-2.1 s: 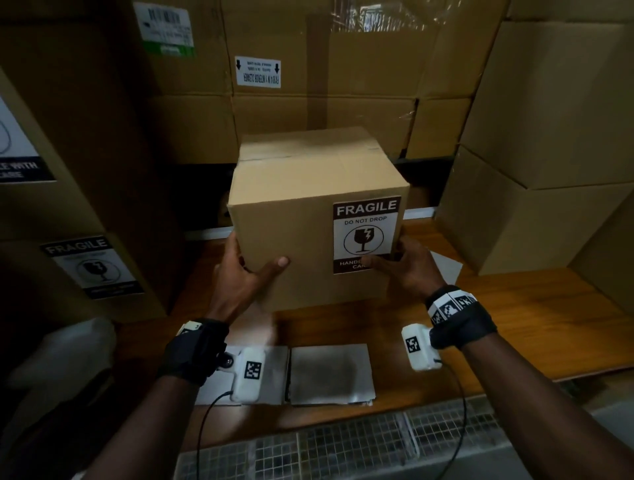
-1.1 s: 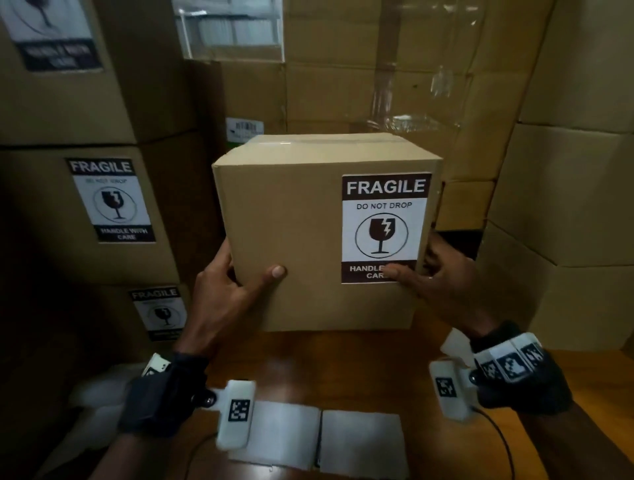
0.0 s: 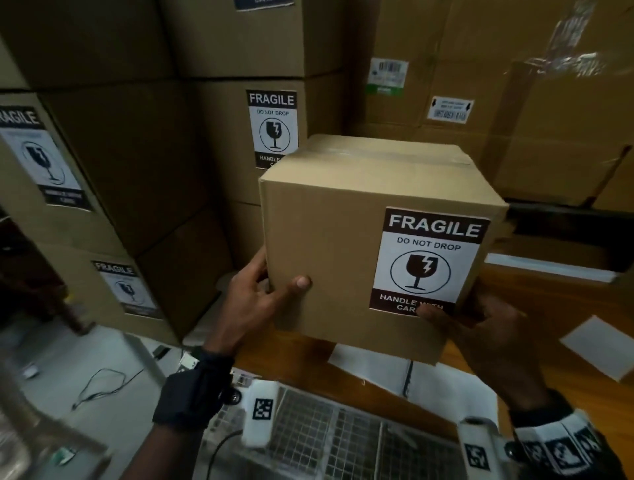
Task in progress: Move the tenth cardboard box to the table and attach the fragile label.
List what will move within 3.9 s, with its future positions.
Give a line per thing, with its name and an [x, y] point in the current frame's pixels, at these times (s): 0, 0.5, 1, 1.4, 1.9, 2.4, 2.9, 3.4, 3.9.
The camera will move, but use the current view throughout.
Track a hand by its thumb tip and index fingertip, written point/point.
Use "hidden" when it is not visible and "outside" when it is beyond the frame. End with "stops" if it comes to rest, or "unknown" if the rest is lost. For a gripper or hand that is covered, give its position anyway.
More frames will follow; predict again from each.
cardboard box with fragile label: [374, 247] [310, 278] [247, 286] [257, 276] [253, 279] [255, 278] [251, 278] [238, 281] [238, 282]
left hand: [304, 280]/[289, 239] [223, 309]/[218, 259] [168, 318]/[170, 278] [170, 309]/[174, 272] [165, 309]/[178, 287] [177, 304]/[194, 294] [166, 325]/[184, 313] [198, 359]/[197, 344] [192, 361]/[190, 353]
right hand: [426, 318]/[439, 279] [346, 345]/[363, 318] [275, 347]/[302, 309] [263, 336]/[302, 303] [262, 331]/[290, 308] [259, 332]/[293, 307] [253, 333]/[287, 312] [249, 336]/[272, 317] [250, 336]/[275, 316]

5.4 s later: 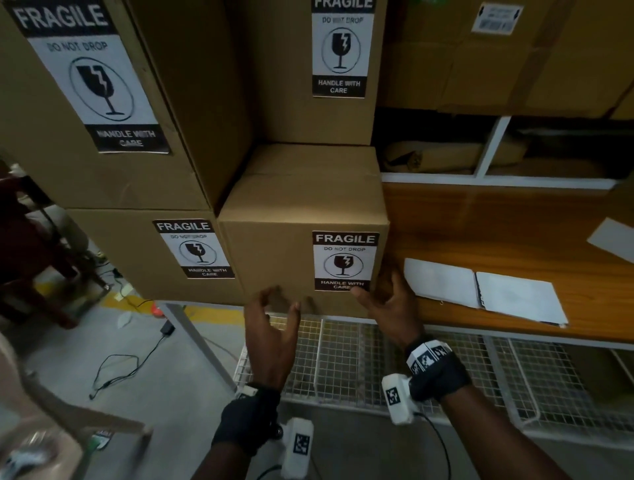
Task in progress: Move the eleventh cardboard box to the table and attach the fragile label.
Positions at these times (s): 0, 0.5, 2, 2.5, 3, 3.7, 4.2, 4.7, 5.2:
left hand: [295, 304]/[276, 289] [520, 311]/[500, 295] outside outside outside outside outside outside outside/[609, 59]
right hand: [353, 289]/[376, 260] [545, 311]/[562, 290] outside outside outside outside outside outside outside

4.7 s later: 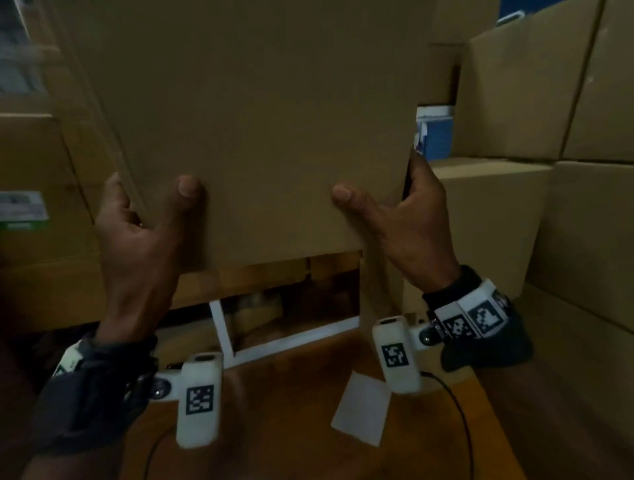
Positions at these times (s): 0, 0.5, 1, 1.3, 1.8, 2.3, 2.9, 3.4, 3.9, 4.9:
cardboard box with scuffed corner: [258, 124] [230, 279] [227, 384] [216, 403] [211, 417] stops
left hand: [178, 180]/[155, 157] [175, 340]/[147, 305] [188, 461]/[156, 421] outside/[152, 447] outside/[142, 475] outside outside outside outside outside
right hand: [344, 186]/[377, 142] [297, 340]/[325, 285] [285, 441]/[312, 391] [271, 465]/[301, 413] [272, 466]/[304, 426] outside outside outside outside outside

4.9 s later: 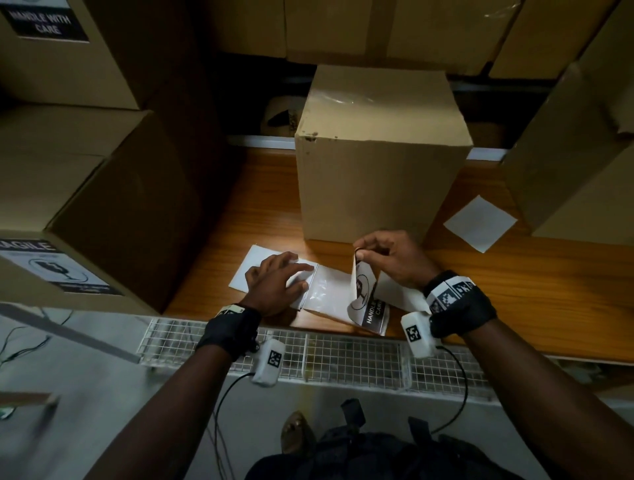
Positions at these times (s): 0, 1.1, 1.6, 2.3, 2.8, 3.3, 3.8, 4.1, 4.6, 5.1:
fragile label sticker: [366, 295] [476, 259] [459, 218] [444, 193] [437, 192] [431, 192] [429, 192] [426, 192] [420, 192] [417, 192]
left hand: [306, 284]/[311, 268] [402, 217]/[393, 212] [394, 172]/[396, 171] [396, 158]/[388, 159] [398, 155]/[391, 160] [399, 154]/[388, 162] [398, 155]/[387, 164] [397, 155]/[386, 164] [394, 154]/[379, 131] [391, 154]/[379, 133]
right hand: [359, 255]/[354, 248] [440, 206]/[442, 199] [451, 178]/[452, 172] [450, 158]/[454, 160] [450, 158]/[453, 160] [449, 158]/[454, 159] [449, 158]/[456, 158] [448, 157]/[454, 158] [430, 159]/[464, 123] [447, 158]/[455, 133]

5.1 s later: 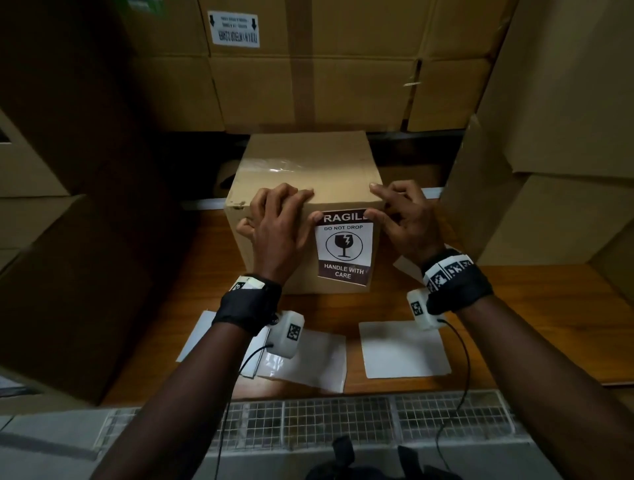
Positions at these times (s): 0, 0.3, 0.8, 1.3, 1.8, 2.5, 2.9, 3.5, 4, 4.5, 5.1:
cardboard box with scuffed corner: [305, 211] [305, 211] [305, 211] [305, 211] [305, 211] [305, 211] [305, 211] [305, 211] [305, 211] [303, 206] [307, 184]
fragile label sticker: [345, 245] [344, 242] [343, 241] [339, 234] [339, 234] [339, 234] [339, 234] [339, 234] [339, 234] [339, 234] [333, 205]
left hand: [317, 213]/[305, 194] [347, 220]/[308, 197] [331, 256]/[299, 194] [333, 243]/[301, 192] [310, 252]/[223, 230] [322, 262]/[242, 236] [317, 249]/[241, 232] [327, 255]/[244, 234] [319, 207]/[259, 179] [273, 213]/[218, 188] [244, 224]/[233, 202]
right hand: [369, 210]/[375, 186] [355, 240]/[370, 190] [347, 223]/[381, 176] [356, 275]/[370, 241] [351, 242]/[364, 230] [349, 270]/[362, 255] [334, 257]/[356, 249] [364, 269]/[375, 263] [354, 209]/[363, 176] [357, 219]/[384, 189] [338, 231]/[356, 196]

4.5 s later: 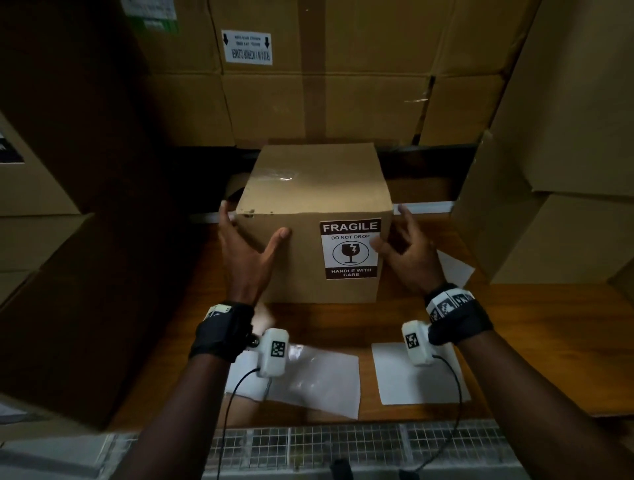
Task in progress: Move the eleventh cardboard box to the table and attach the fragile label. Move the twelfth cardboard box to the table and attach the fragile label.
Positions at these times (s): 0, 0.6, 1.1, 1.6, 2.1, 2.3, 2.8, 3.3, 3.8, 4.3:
cardboard box with scuffed corner: [314, 223] [316, 201] [252, 150] outside outside outside outside outside stops
fragile label sticker: [351, 248] [348, 225] [260, 171] hidden outside outside outside outside outside hidden
left hand: [285, 232]/[230, 206] [256, 243]/[244, 221] [83, 242]/[38, 165] outside outside outside outside outside outside outside
right hand: [370, 238]/[398, 206] [352, 251]/[370, 215] [269, 264]/[326, 172] outside outside outside outside outside outside outside

